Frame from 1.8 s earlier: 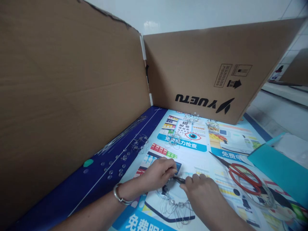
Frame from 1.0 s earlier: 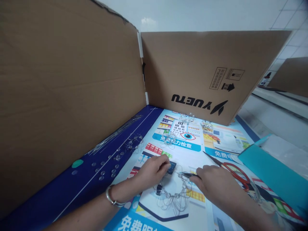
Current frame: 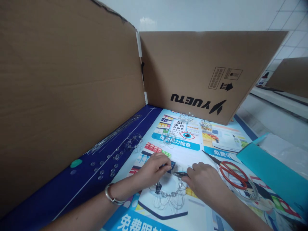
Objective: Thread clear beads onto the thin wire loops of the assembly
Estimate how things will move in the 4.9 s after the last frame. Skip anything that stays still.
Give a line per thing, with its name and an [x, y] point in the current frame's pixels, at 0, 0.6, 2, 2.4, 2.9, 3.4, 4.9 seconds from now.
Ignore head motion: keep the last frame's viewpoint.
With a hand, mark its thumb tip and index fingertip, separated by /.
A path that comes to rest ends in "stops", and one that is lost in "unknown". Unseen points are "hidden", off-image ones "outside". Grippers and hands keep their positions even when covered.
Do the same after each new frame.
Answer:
yellow-handled needle-nose pliers: [184, 175] [184, 176] [182, 173] [181, 172] [180, 170] [181, 175] [180, 171]
right hand: [185, 177]/[192, 178] [186, 179]/[192, 181] [185, 176]/[190, 176] [182, 175]/[187, 174] [180, 173]/[186, 173] [183, 178]/[187, 179] [182, 175]/[188, 176]

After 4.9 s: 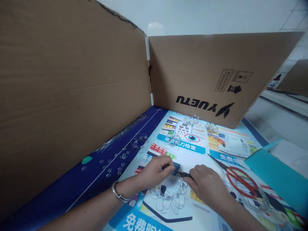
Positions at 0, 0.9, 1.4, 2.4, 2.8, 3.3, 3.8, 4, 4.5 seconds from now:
left hand: [173, 166]/[172, 171] [173, 166]/[172, 171] [175, 167]/[172, 173] [173, 164]/[174, 170] [172, 163]/[172, 169] [173, 164]/[174, 170] [175, 168]/[176, 171] [174, 168]/[174, 172] [175, 171]/[175, 177]

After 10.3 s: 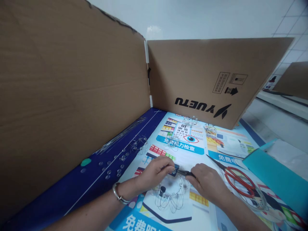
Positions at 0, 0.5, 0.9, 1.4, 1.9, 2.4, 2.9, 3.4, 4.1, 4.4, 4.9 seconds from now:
wire loop assembly with clear beads: [170, 192] [170, 194] [169, 196] [168, 195] [169, 193] [169, 193] [168, 194] [167, 196] [168, 195] [170, 190] [170, 186]
left hand: [174, 167]/[173, 172] [174, 168]/[174, 173] [174, 168]/[173, 175] [173, 167]/[173, 174] [172, 165]/[173, 170] [172, 165]/[172, 170] [173, 167]/[173, 172] [172, 168]/[172, 174] [172, 167]/[173, 173] [172, 163]/[172, 168] [170, 160]/[171, 165]

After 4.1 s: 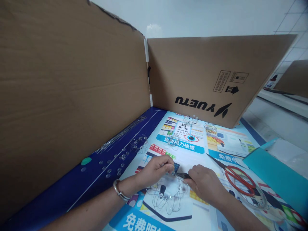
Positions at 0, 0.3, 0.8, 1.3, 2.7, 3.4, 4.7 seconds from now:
yellow-handled needle-nose pliers: [185, 176] [188, 169] [190, 167] [191, 166] [295, 142] [195, 175] [198, 170]
wire loop assembly with clear beads: [168, 194] [170, 189] [170, 185] [170, 185] [171, 186] [171, 188] [166, 184]
left hand: [173, 166]/[173, 172] [172, 162]/[172, 167] [170, 159]/[171, 164] [171, 160]/[171, 165] [172, 160]/[172, 162] [173, 160]/[172, 163] [162, 155]/[163, 158]
right hand: [187, 180]/[192, 180] [189, 173]/[194, 175] [190, 170]/[195, 172] [191, 169]/[196, 170] [294, 145]/[269, 144] [194, 179]/[199, 177] [198, 173]/[201, 171]

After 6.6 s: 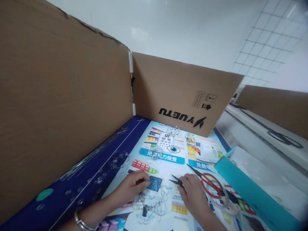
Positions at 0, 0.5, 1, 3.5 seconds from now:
yellow-handled needle-nose pliers: [180, 182] [180, 184] [184, 187] [184, 187]
wire loop assembly with clear beads: [152, 204] [159, 206] [158, 204] [164, 202]
left hand: [149, 183]/[148, 187] [143, 228]/[157, 198] [146, 211]/[156, 193] outside
right hand: [182, 186]/[180, 181] [181, 189]/[181, 184] [208, 181]/[208, 170] outside

